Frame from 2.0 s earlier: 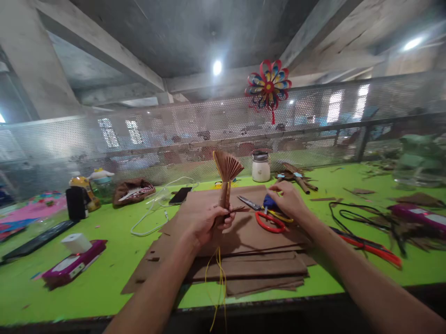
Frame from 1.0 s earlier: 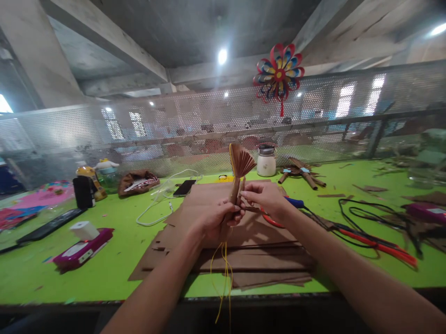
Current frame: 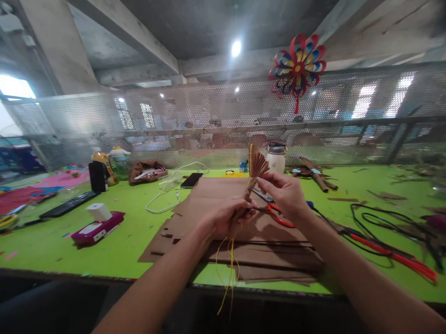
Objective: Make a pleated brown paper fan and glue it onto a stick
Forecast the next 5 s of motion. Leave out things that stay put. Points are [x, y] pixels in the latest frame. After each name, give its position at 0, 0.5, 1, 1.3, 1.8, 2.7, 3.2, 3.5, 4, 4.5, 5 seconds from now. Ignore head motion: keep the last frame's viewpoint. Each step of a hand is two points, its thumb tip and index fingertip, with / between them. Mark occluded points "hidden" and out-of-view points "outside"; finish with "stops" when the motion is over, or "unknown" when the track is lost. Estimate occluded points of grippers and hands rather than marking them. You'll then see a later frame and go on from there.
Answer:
left hand: [250, 208]/[257, 207] [246, 203]/[256, 206] [245, 193]/[255, 206] [250, 196]/[256, 207] [247, 197]/[256, 207] [250, 199]/[257, 208] stops

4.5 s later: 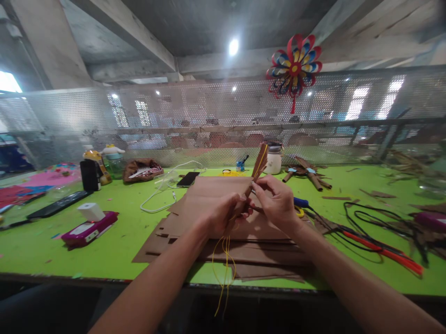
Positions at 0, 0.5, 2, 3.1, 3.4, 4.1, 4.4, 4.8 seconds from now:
pleated brown paper fan on a stick: [253, 178] [253, 179] [239, 167] [244, 173] [227, 166] [227, 177] [242, 187] [250, 186]
small pleated brown paper leaf: [259, 173] [259, 173] [230, 170] [234, 173] [218, 166] [220, 177] [234, 185] [242, 182]
small pleated brown paper leaf: hidden hidden [253, 200] [263, 184] [261, 188] [257, 197] [255, 201] [264, 186]
left hand: [243, 201]/[254, 205] [245, 200]/[253, 208] [243, 205]/[245, 198] [240, 201]/[248, 201] [228, 191]/[236, 188] [234, 198]/[237, 198] [238, 210]/[246, 217] [249, 206]/[250, 206]
right hand: [256, 186]/[254, 189] [256, 187]/[255, 190] [252, 194]/[250, 196] [251, 188]/[247, 193] [246, 218]/[240, 220] [243, 199]/[243, 205] [249, 191]/[250, 197] [252, 186]/[259, 192]

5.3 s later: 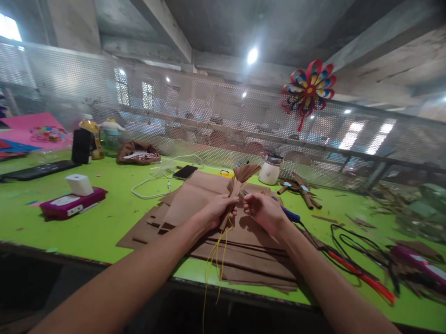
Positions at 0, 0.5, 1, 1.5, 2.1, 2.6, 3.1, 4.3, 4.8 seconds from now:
pleated brown paper fan on a stick: [237, 186] [241, 186] [237, 183] [234, 182] [223, 177] [225, 180] [225, 179] [237, 175] [237, 174]
blue hot glue gun: [289, 214] [289, 214] [289, 214] [289, 214] [275, 204] [276, 207] [274, 205] [291, 187] [292, 188]
small pleated brown paper leaf: [231, 185] [235, 183] [231, 182] [228, 183] [215, 177] [218, 180] [218, 179] [227, 174] [227, 174]
small pleated brown paper leaf: [247, 202] [248, 197] [248, 193] [246, 194] [240, 189] [242, 194] [243, 190] [255, 206] [255, 205]
left hand: [239, 199]/[238, 201] [244, 206]/[247, 202] [242, 206]/[241, 201] [240, 204]/[238, 199] [232, 197]/[228, 193] [233, 200]/[230, 195] [236, 200]/[231, 195] [247, 204]/[244, 199] [247, 204]/[245, 199]
right hand: [252, 195]/[248, 199] [254, 191]/[247, 200] [250, 197]/[247, 199] [246, 201]/[244, 202] [270, 208]/[274, 209] [284, 217]/[279, 209] [280, 213]/[276, 206] [302, 196]/[286, 198] [303, 198]/[287, 200]

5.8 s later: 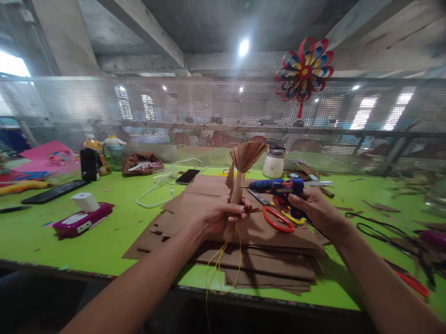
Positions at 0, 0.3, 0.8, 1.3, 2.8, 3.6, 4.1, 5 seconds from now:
pleated brown paper fan on a stick: [240, 177] [240, 177] [239, 178] [239, 178] [239, 178] [230, 179] [227, 179] [244, 187]
blue hot glue gun: [280, 187] [279, 189] [278, 192] [278, 191] [273, 199] [290, 215] stops
small pleated brown paper leaf: [230, 178] [230, 178] [230, 179] [229, 179] [229, 178] [221, 181] [219, 181] [236, 187]
small pleated brown paper leaf: [251, 210] [250, 210] [248, 211] [247, 210] [248, 211] [256, 191] [260, 175] [254, 186]
left hand: [245, 213]/[248, 207] [244, 213]/[249, 208] [243, 214]/[247, 209] [244, 214]/[247, 208] [245, 213]/[248, 210] [246, 205]/[246, 202] [241, 198]/[242, 201] [254, 220]/[251, 218]
right hand: [288, 199]/[279, 205] [286, 200]/[281, 209] [286, 203]/[282, 213] [286, 204]/[284, 214] [280, 207]/[274, 200] [249, 198]/[248, 201] [250, 187]/[251, 189] [249, 194]/[251, 196]

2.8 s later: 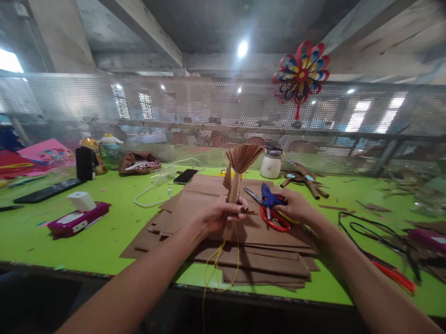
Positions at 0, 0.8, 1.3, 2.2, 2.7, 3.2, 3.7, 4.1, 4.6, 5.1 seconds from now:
pleated brown paper fan on a stick: [237, 178] [228, 179] [226, 179] [241, 187] stops
blue hot glue gun: [270, 199] [285, 214] stops
small pleated brown paper leaf: [227, 178] [219, 181] [217, 181] [234, 186] stops
small pleated brown paper leaf: [245, 211] [254, 191] [257, 175] [251, 186] stops
left hand: [242, 212]/[246, 209] [243, 204]/[243, 202] [239, 198]/[239, 201] [251, 219]/[249, 218] [252, 220]/[247, 221] [250, 220]/[248, 221] [249, 221]/[247, 220] stops
right hand: [277, 206]/[271, 199] [246, 198]/[246, 201] [248, 187]/[249, 189] [247, 193]/[248, 196] stops

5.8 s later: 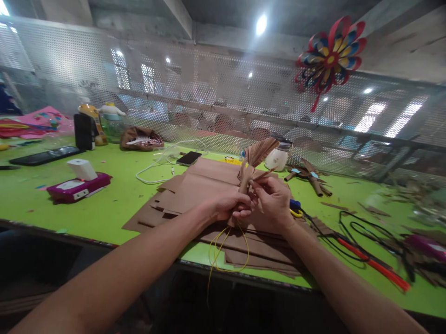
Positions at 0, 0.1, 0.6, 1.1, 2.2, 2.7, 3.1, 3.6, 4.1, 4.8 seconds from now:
pleated brown paper fan on a stick: [249, 172] [249, 172] [249, 171] [244, 164] [234, 155] [232, 151] [239, 150] [249, 155] [256, 160] [275, 172]
small pleated brown paper leaf: [241, 173] [241, 173] [241, 172] [234, 164] [224, 156] [222, 154] [230, 150] [238, 155] [246, 158] [265, 169]
small pleated brown paper leaf: [262, 175] [262, 175] [261, 175] [255, 167] [245, 157] [243, 153] [250, 151] [259, 159] [265, 165] [283, 181]
left hand: [254, 207]/[253, 204] [254, 206]/[253, 204] [253, 206]/[250, 203] [252, 199]/[251, 195] [240, 186]/[242, 184] [244, 179]/[246, 176] [244, 175]/[246, 174] [247, 177]/[251, 182] [248, 178]/[256, 187] [262, 189]/[264, 199]
right hand: [253, 184]/[254, 187] [253, 184]/[254, 186] [253, 184]/[254, 186] [253, 185]/[253, 182] [233, 202]/[231, 202] [239, 196]/[234, 195] [238, 195]/[237, 202] [267, 175]/[263, 178] [272, 172]/[266, 173] [290, 165]/[287, 160]

